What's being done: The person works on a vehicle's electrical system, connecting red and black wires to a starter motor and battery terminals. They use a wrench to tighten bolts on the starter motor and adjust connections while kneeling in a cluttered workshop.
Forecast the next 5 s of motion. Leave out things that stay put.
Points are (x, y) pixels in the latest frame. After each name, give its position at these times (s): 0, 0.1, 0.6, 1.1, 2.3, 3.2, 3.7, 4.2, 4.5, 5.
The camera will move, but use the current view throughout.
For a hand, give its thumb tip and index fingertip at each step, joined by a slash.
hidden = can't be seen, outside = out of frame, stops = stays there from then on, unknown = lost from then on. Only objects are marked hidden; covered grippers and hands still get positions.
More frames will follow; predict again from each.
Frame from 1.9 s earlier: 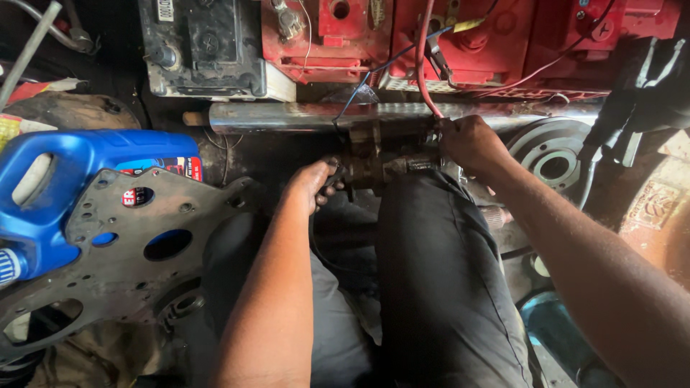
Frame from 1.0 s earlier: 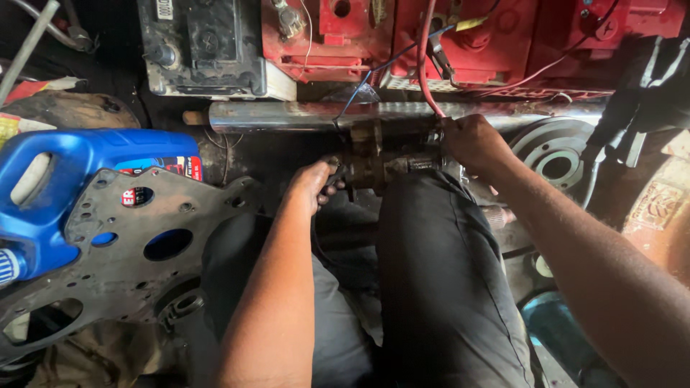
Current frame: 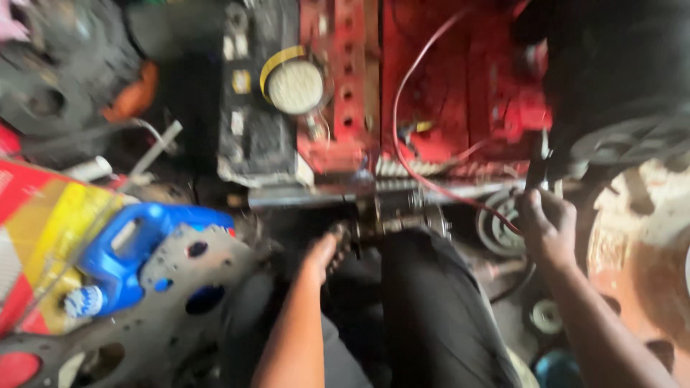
starter motor: (388, 222) (388, 222) (388, 222) (388, 222) (381, 234) (387, 245) (426, 226) stops
red jumper cable with clamp: (397, 135) (387, 127) (347, 124) (312, 129) (347, 103) (347, 103) (347, 103) (321, 54) (301, 62) (299, 81)
black jumper cable: (509, 291) (521, 296) (517, 311) (511, 331) (404, 363) outside stops
left hand: (340, 230)/(344, 250) (342, 231)/(345, 251) (292, 240)/(304, 259) (247, 246)/(267, 262) (306, 237)/(285, 244) (300, 208)/(308, 217) (375, 187)/(351, 170) outside outside outside
right hand: (534, 191)/(516, 204) (562, 179)/(536, 195) (555, 280)/(552, 299) (365, 249)/(352, 250) (370, 233)/(376, 201) (390, 267)/(389, 243) (459, 229)/(463, 195) outside (622, 4)/outside (621, 20)/outside

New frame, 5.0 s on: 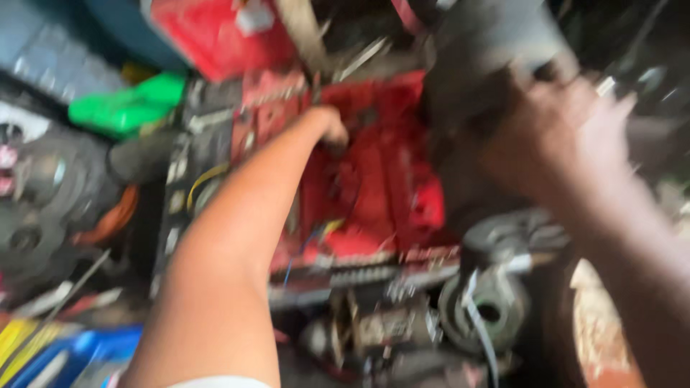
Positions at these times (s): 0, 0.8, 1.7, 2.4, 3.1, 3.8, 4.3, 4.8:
starter motor: (372, 327) (393, 349) (387, 363) (372, 353) (374, 347) (367, 361) (384, 363) (390, 364)
red jumper cable with clamp: (243, 211) (186, 289) (186, 289) (190, 301) (187, 296) (168, 293) (188, 299) (188, 299)
left hand: (359, 117)/(331, 105) (412, 332)/(383, 289) (390, 381)/(382, 332) outside outside outside (381, 315)/(371, 294) (402, 319)/(388, 300)
right hand: (460, 144)/(518, 76) outside/(437, 370) (440, 350)/(436, 349) (447, 350)/(435, 356) (451, 355)/(442, 354) (446, 358)/(434, 348) (439, 339)/(441, 334) (455, 341)/(450, 339)

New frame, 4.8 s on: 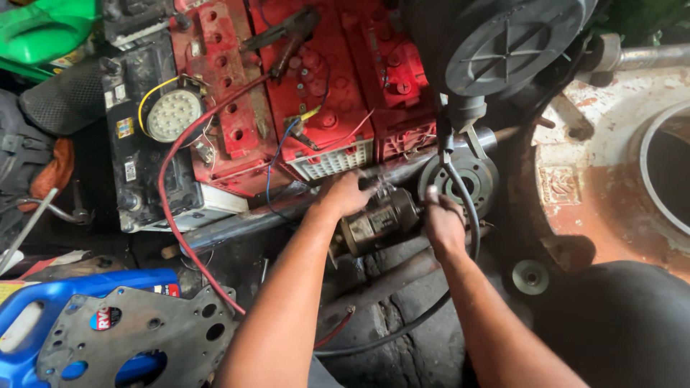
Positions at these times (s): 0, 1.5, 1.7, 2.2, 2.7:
starter motor: (375, 222) (346, 272) (338, 293) (317, 299) (334, 333)
left hand: (380, 186)/(365, 177) (290, 265)/(302, 233) (242, 294)/(272, 252) (222, 315)/(249, 269) (310, 343)/(317, 318)
right hand: (429, 189)/(425, 195) (394, 304)/(387, 261) (394, 317)/(393, 263) (374, 337)/(372, 269) (413, 377)/(390, 334)

